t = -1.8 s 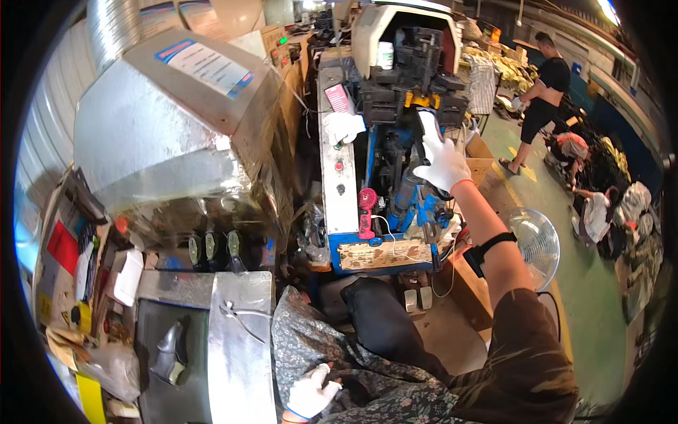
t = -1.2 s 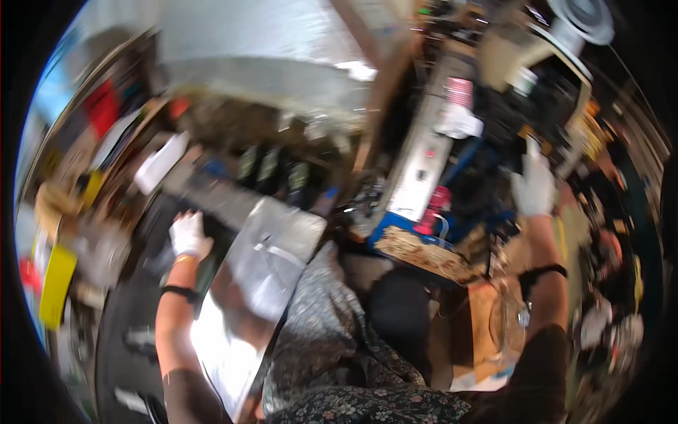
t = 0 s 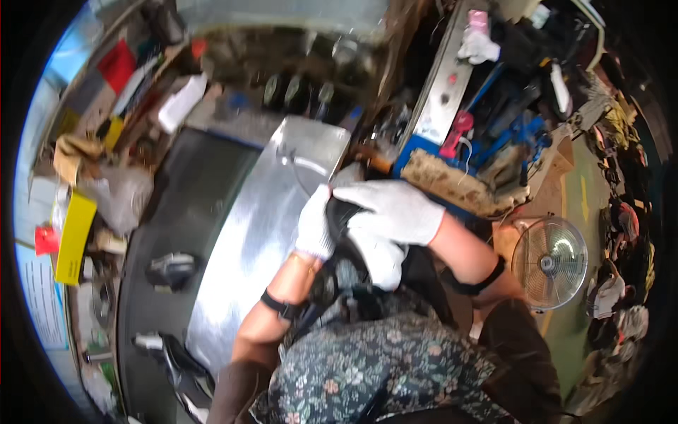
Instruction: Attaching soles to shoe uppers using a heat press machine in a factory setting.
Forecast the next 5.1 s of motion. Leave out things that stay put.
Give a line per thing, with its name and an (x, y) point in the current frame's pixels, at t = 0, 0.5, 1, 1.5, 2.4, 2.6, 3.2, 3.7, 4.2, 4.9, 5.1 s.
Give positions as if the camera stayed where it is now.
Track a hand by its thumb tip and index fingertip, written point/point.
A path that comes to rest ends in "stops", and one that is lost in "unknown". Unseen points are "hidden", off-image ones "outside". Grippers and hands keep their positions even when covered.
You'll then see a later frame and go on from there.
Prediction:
black leather shoe on a last: (558, 90) (558, 90) (558, 90) (558, 90) (558, 90) (558, 90) (560, 97) (342, 192) (246, 96) (251, 74) (251, 74)
black leather shoe on a last: (366, 242) (381, 230) (352, 255) (350, 257) (337, 237) (326, 212) (260, 219) (258, 194) (258, 194) (252, 207) (274, 192)
left hand: (325, 194)/(339, 197) (374, 202)/(365, 183) (334, 225)/(328, 210) (330, 226)/(323, 207) (343, 260)/(309, 238) (334, 273)/(319, 240) (287, 258)/(270, 236) (286, 188)/(302, 186) (250, 112)/(233, 101) (257, 215)/(244, 212) (260, 192)/(261, 185)
right hand: (352, 226)/(340, 196) (383, 223)/(380, 191) (364, 239)/(367, 246) (369, 254)/(370, 244) (351, 232)/(352, 212) (348, 202)/(342, 182) (543, 125)/(560, 105) (382, 216)/(376, 194) (359, 178)/(356, 163) (308, 166)/(302, 156) (282, 240)/(290, 188)

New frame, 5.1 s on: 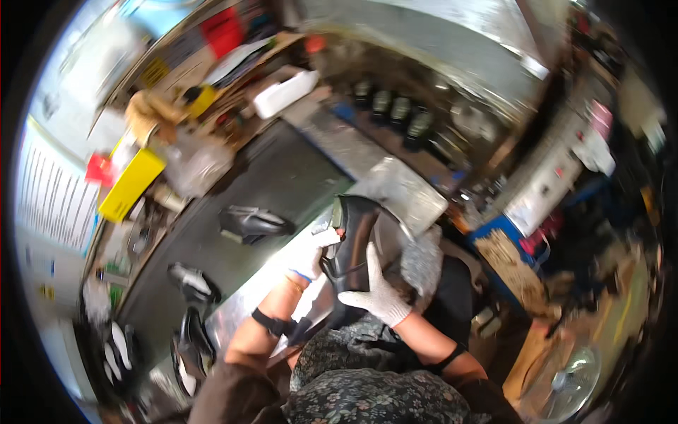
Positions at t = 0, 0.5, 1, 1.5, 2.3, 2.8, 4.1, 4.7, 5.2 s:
black leather shoe on a last: (351, 252) (636, 258) (638, 253) (639, 252) (651, 238) stops
black leather shoe on a last: (254, 224) (254, 224) (254, 224) (254, 224) (381, 254) (480, 271) (399, 287) (413, 324) (403, 303)
left hand: (336, 233)/(340, 225) (380, 327)/(391, 302) (370, 330)/(369, 306) (357, 289)/(357, 267) (400, 223)/(401, 213) (495, 324)/(505, 308) (421, 291)/(429, 270) (427, 297)/(435, 276) (416, 288)/(420, 275)
right hand: (339, 292)/(367, 241) (619, 281)/(645, 248) (621, 263)/(639, 235) (612, 264)/(630, 249) (470, 325)/(477, 316) (530, 283)/(542, 255) (426, 306)/(420, 293) (427, 350)/(442, 327) (418, 310)/(440, 293)

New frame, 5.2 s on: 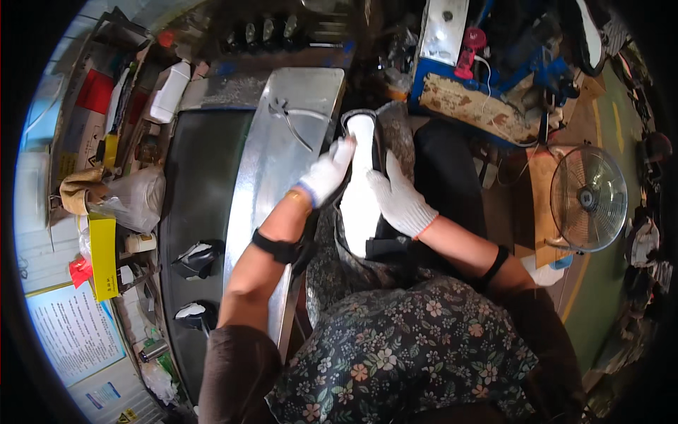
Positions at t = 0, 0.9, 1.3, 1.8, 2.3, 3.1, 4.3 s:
black leather shoe on a last: (586, 34) (577, 23) (551, 19) (391, 230) (315, 35) stops
black leather shoe on a last: (360, 182) (255, 176) (249, 179) (249, 179) (250, 184) (583, 12) (584, 15)
black leather shoe on a last: (198, 259) (198, 259) (198, 259) (198, 259) (198, 259) (198, 259) (191, 206)
left hand: (355, 158)/(354, 145) (287, 222)/(270, 199) (396, 173)/(389, 139) (368, 248)/(361, 199) (244, 174)/(224, 176) (342, 226)/(338, 203) (211, 183)/(213, 185)
right hand: (371, 177)/(389, 152) (563, 32)/(579, 27) (536, 65)/(575, 35) (416, 241)/(392, 220) (305, 82)/(314, 59) (575, 43)/(586, 19) (468, 102)/(464, 86)

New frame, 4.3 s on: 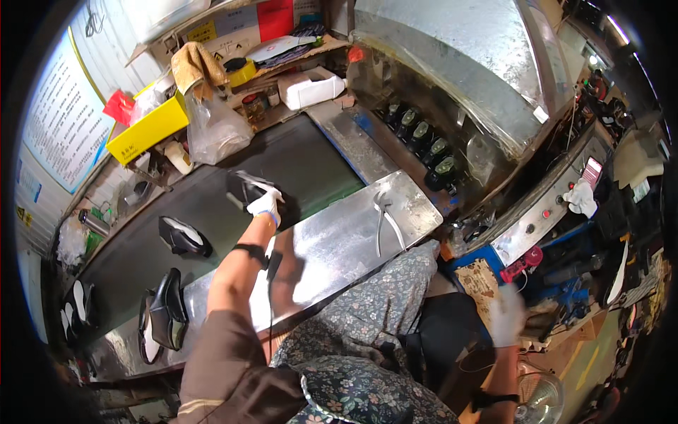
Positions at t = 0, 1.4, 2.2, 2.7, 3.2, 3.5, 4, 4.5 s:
black leather shoe on a last: (256, 193) (421, 336) (411, 323) (394, 306) (395, 302) (424, 317) hidden hidden
left hand: (281, 191)/(277, 192) (387, 278)/(394, 251) (394, 281)/(404, 263) (377, 256)/(371, 258) (364, 293)/(361, 270) (411, 318)/(422, 295) (396, 309)/(401, 284) (382, 311)/(386, 290)
right hand: (498, 302)/(504, 289) (394, 319)/(398, 312) (413, 306)/(396, 313) (389, 295)/(403, 285) (378, 298)/(391, 287) (395, 279)/(390, 265) (427, 309)/(428, 303) (427, 311)/(428, 305)

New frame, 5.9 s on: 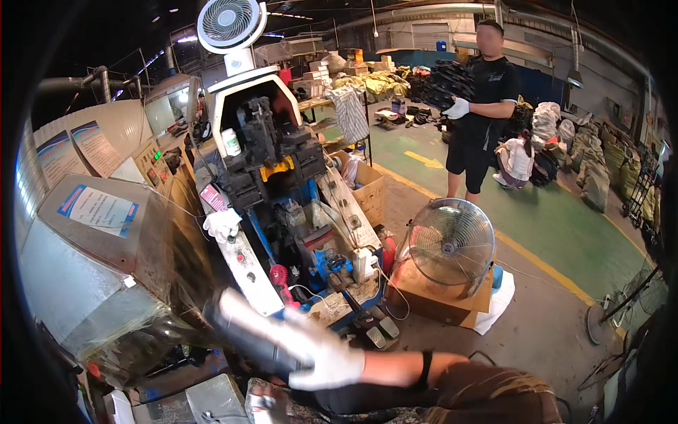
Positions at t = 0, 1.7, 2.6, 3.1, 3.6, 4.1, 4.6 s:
black leather shoe on a last: (260, 334) (180, 372) stops
black leather shoe on a last: hidden (232, 306) (294, 193) (287, 196) (275, 212) hidden hidden
left hand: (264, 400)/(268, 389) outside outside outside outside outside outside
right hand: (293, 372)/(268, 323) (285, 332)/(267, 287) (316, 222)/(299, 181) (316, 220)/(297, 176) (304, 235)/(292, 203) (280, 246)/(269, 230) (320, 391)/(302, 377)

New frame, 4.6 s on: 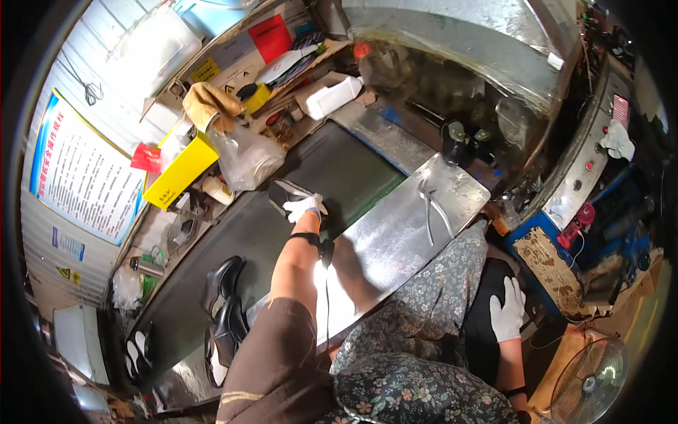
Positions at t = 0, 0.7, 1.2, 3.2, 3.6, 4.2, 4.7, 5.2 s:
black leather shoe on a last: hidden hidden hidden hidden (663, 224) (434, 180) (433, 123) hidden
black leather shoe on a last: (295, 199) (456, 306) (447, 313) (369, 244) (358, 257) stops
left hand: (316, 200)/(287, 208) (449, 301)/(448, 251) (446, 280)/(452, 256) (362, 313)/(364, 281) (459, 298)/(465, 275) (389, 177)/(394, 169) (444, 182)/(441, 156) (350, 355)/(342, 344)
right hand: (495, 301)/(508, 279) (466, 268)/(466, 251) (480, 288)/(464, 293) (648, 242)/(663, 232) (639, 258)/(660, 244) (508, 286)/(526, 264) (487, 303)/(490, 292) (392, 294)/(386, 291)

